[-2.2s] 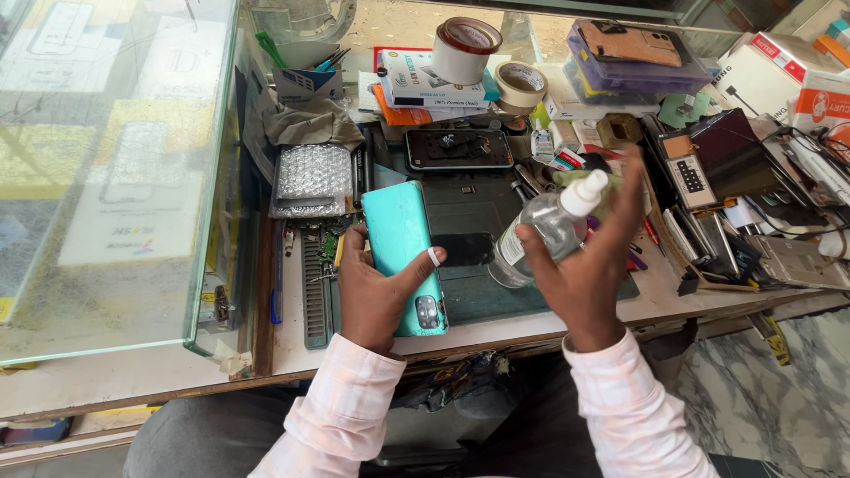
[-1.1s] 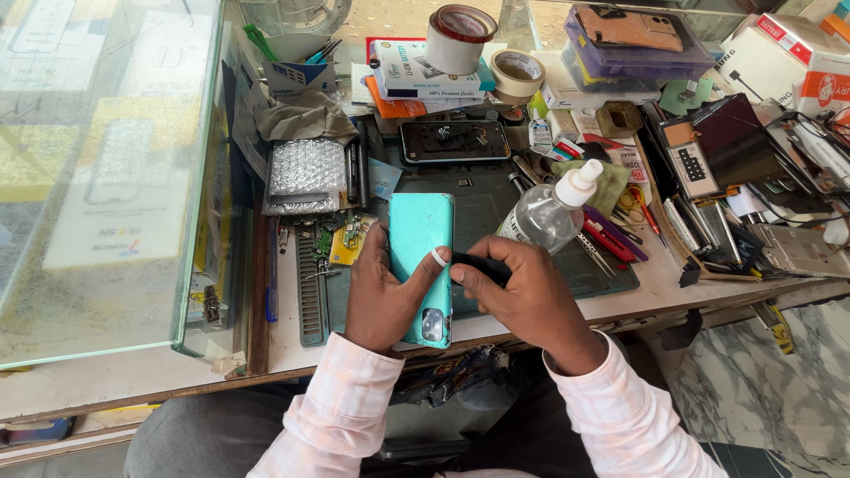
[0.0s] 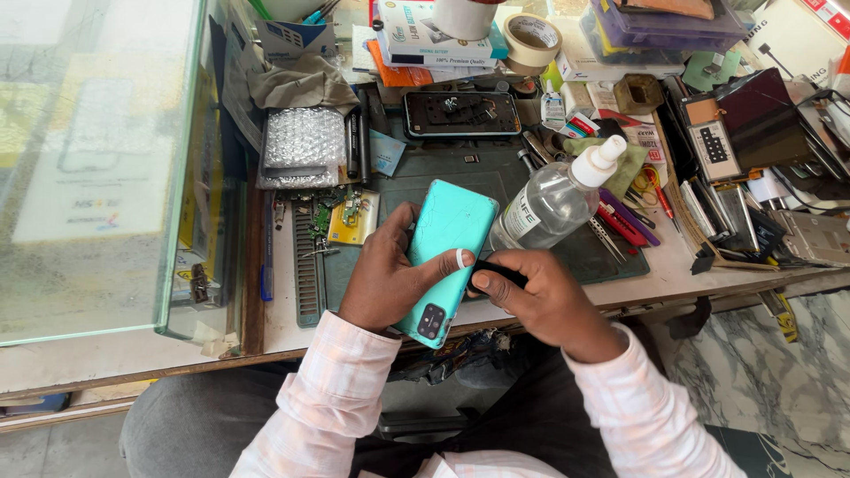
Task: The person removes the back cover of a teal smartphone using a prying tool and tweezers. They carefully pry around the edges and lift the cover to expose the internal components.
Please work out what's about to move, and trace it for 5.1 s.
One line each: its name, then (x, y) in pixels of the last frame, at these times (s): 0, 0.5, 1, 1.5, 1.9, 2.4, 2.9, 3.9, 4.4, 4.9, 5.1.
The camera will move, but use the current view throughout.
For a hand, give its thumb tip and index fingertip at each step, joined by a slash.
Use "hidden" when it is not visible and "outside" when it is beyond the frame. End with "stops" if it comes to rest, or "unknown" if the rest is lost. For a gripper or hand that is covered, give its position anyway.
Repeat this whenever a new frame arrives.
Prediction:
teal smartphone: (446, 263) (454, 268) (458, 274) (456, 270) (461, 276) (461, 277) (463, 277) (459, 269) (463, 261) (455, 226) (447, 226)
flat black prying tool: (499, 272) (504, 283) (507, 284) (503, 293) (502, 302) (492, 316) (494, 316) (489, 310) (488, 307) (482, 293) (479, 295)
left hand: (471, 258)/(440, 231) (477, 266)/(444, 240) (480, 276)/(452, 249) (475, 269)/(447, 242) (481, 277)/(456, 255) (486, 279)/(457, 251) (488, 281)/(461, 246) (484, 270)/(450, 243) (491, 282)/(437, 230) (478, 251)/(434, 196) (472, 253)/(425, 187)
right hand: (478, 281)/(468, 288) (476, 291)/(478, 300) (487, 301)/(481, 307) (478, 299)/(476, 306) (479, 315)/(476, 325) (469, 331)/(466, 343) (472, 327)/(463, 338) (470, 320)/(466, 336) (463, 314)/(461, 317) (465, 289)/(474, 288) (460, 286)/(471, 287)

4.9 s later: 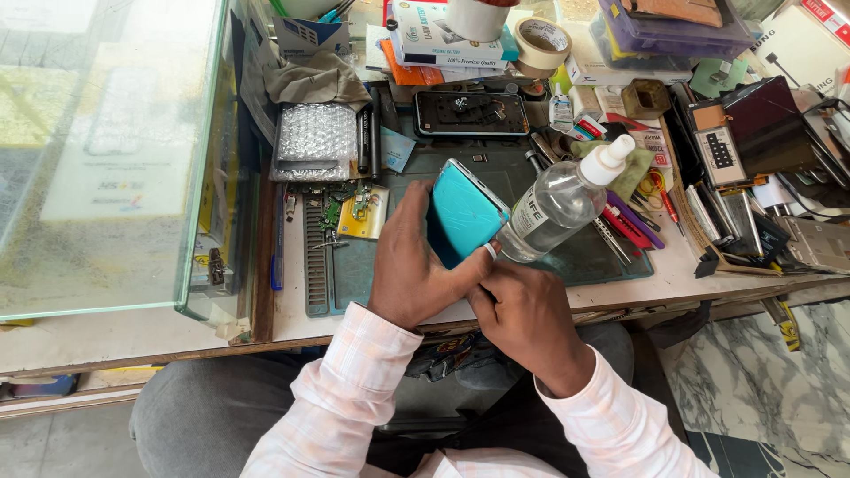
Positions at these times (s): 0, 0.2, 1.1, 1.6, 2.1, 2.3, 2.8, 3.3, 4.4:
teal smartphone: (462, 223) (454, 223) (451, 223) (441, 220) (440, 211) (451, 220) (461, 246) (468, 276) (477, 299)
flat black prying tool: (486, 291) (483, 292) (471, 299) (474, 292) (478, 284) (498, 277) (543, 268) (551, 278) (554, 294)
left hand: (484, 248)/(442, 194) (479, 250)/(434, 184) (477, 252)/(432, 194) (467, 245)/(419, 201) (468, 241)/(421, 179) (475, 257)/(429, 170) (474, 285)/(458, 184) (473, 316)/(491, 234) (472, 344)/(516, 273)
right hand: (470, 287)/(478, 286) (465, 283)/(476, 285) (456, 296)/(460, 293) (453, 294)/(456, 286) (464, 287)/(477, 290) (482, 276)/(483, 277) (527, 263)/(530, 265) (537, 273)/(557, 294) (550, 292)/(561, 319)

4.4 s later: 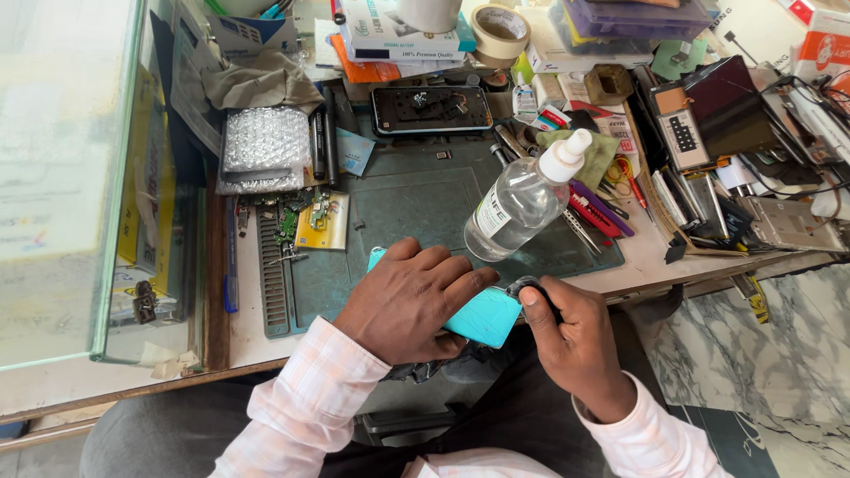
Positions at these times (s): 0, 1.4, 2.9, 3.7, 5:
teal smartphone: (452, 300) (453, 304) (456, 310) (457, 312) (467, 323)
flat black prying tool: (529, 289) (521, 302) (513, 302) (511, 303) (518, 306)
left hand: (450, 347)/(489, 271) (453, 357)/(495, 286) (457, 372)/(517, 250) (461, 377)/(508, 258) (470, 385)/(469, 293)
right hand: (523, 288)/(537, 314) (529, 294)/(514, 311) (509, 294)/(530, 319) (503, 294)/(528, 318) (524, 292)/(517, 308)

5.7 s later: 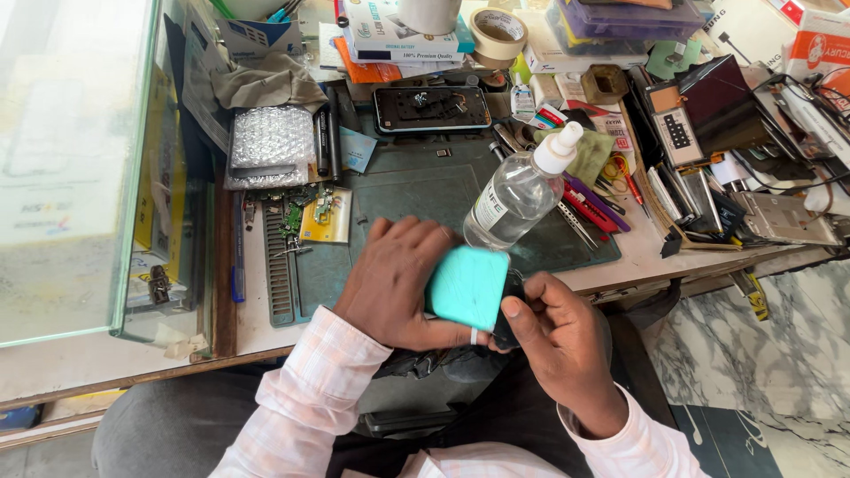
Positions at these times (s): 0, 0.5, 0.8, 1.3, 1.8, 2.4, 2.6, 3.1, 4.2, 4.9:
teal smartphone: (458, 285) (393, 216) (375, 215) (350, 214) (342, 210) (338, 212) (335, 212) (343, 220) (352, 243) (369, 250)
flat black prying tool: (510, 305) (466, 274) (443, 275) (437, 276) (455, 272) (450, 263) (454, 266) (452, 269) (463, 259) (461, 263)
left hand: (485, 351)/(451, 250) (426, 231)/(395, 189) (400, 207)/(363, 180) (358, 189)/(323, 168) (349, 186)/(305, 182) (335, 187)/(314, 191) (330, 189)/(309, 193) (346, 199)/(301, 194) (316, 232)/(335, 219) (349, 245)/(355, 242)
right hand: (507, 300)/(516, 314) (466, 275)/(482, 284) (442, 287)/(462, 287) (441, 286)/(453, 275) (452, 281)/(460, 270) (429, 264)/(436, 258) (434, 262)/(441, 259) (432, 266)/(438, 261) (443, 256)/(443, 242) (432, 254)/(436, 241)

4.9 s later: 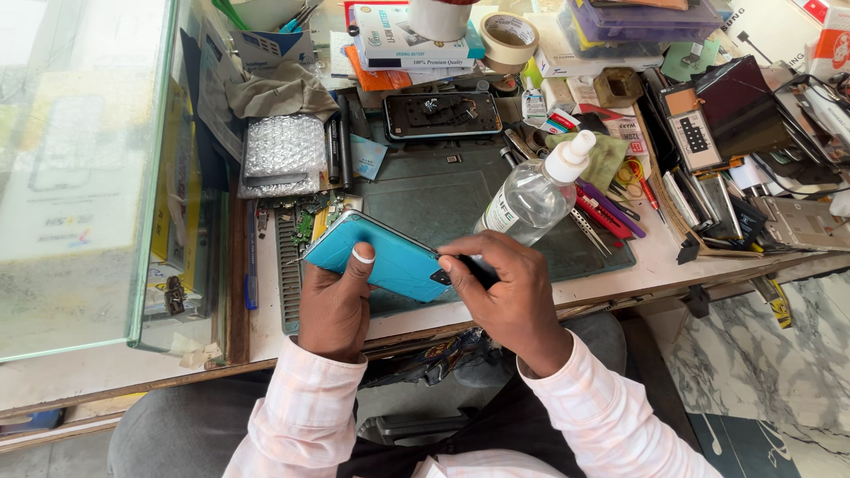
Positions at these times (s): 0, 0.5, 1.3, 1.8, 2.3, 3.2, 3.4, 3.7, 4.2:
teal smartphone: (380, 256) (382, 261) (372, 268) (375, 268) (426, 288) (412, 269) (414, 263) (422, 261) (427, 261)
flat black prying tool: (471, 270) (498, 277) (566, 303) (553, 335) (574, 246) (561, 252) (522, 259) (520, 252) (517, 241)
clear spray bottle: (531, 199) (531, 199) (531, 199) (531, 199) (530, 202) (529, 163) stops
left hand: (360, 251)/(366, 248) (367, 257)/(367, 246) (358, 269)/(347, 240) (360, 262)/(348, 235) (404, 287)/(394, 265) (393, 281)/(385, 255) (399, 270)/(401, 238) (431, 287)/(420, 238) (437, 284)/(431, 232)
right hand: (443, 261)/(446, 248) (475, 269)/(480, 266) (540, 295)/(535, 288) (527, 331)/(523, 322) (528, 250)/(561, 207) (549, 254)/(569, 211) (511, 260)/(507, 246) (503, 256)/(505, 242) (504, 243)/(504, 229)

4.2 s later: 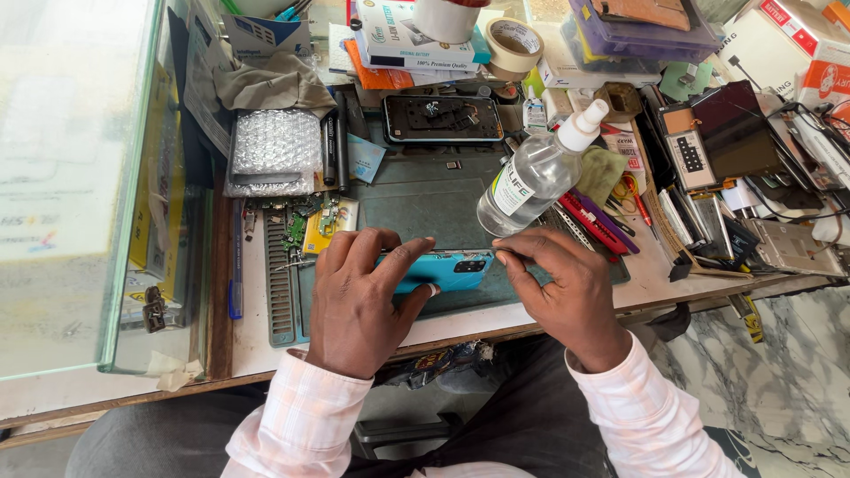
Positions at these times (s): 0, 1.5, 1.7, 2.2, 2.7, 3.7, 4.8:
teal smartphone: (422, 270) (423, 275) (424, 274) (423, 275) (426, 279) (431, 281) (433, 284)
flat black prying tool: (515, 252) (526, 260) (524, 255) (526, 263) (522, 264) (497, 263) (509, 269)
left hand: (431, 294)/(427, 240) (439, 295)/(431, 248) (439, 292)/(433, 250) (436, 294)/(430, 251) (441, 295)/(436, 255) (440, 298)/(440, 259) (443, 299)/(443, 261)
right hand: (502, 254)/(502, 239) (500, 257)/(495, 242) (500, 257)/(492, 240) (504, 263)/(501, 245) (497, 265)/(493, 252) (514, 272)/(516, 260) (516, 285)/(521, 276)

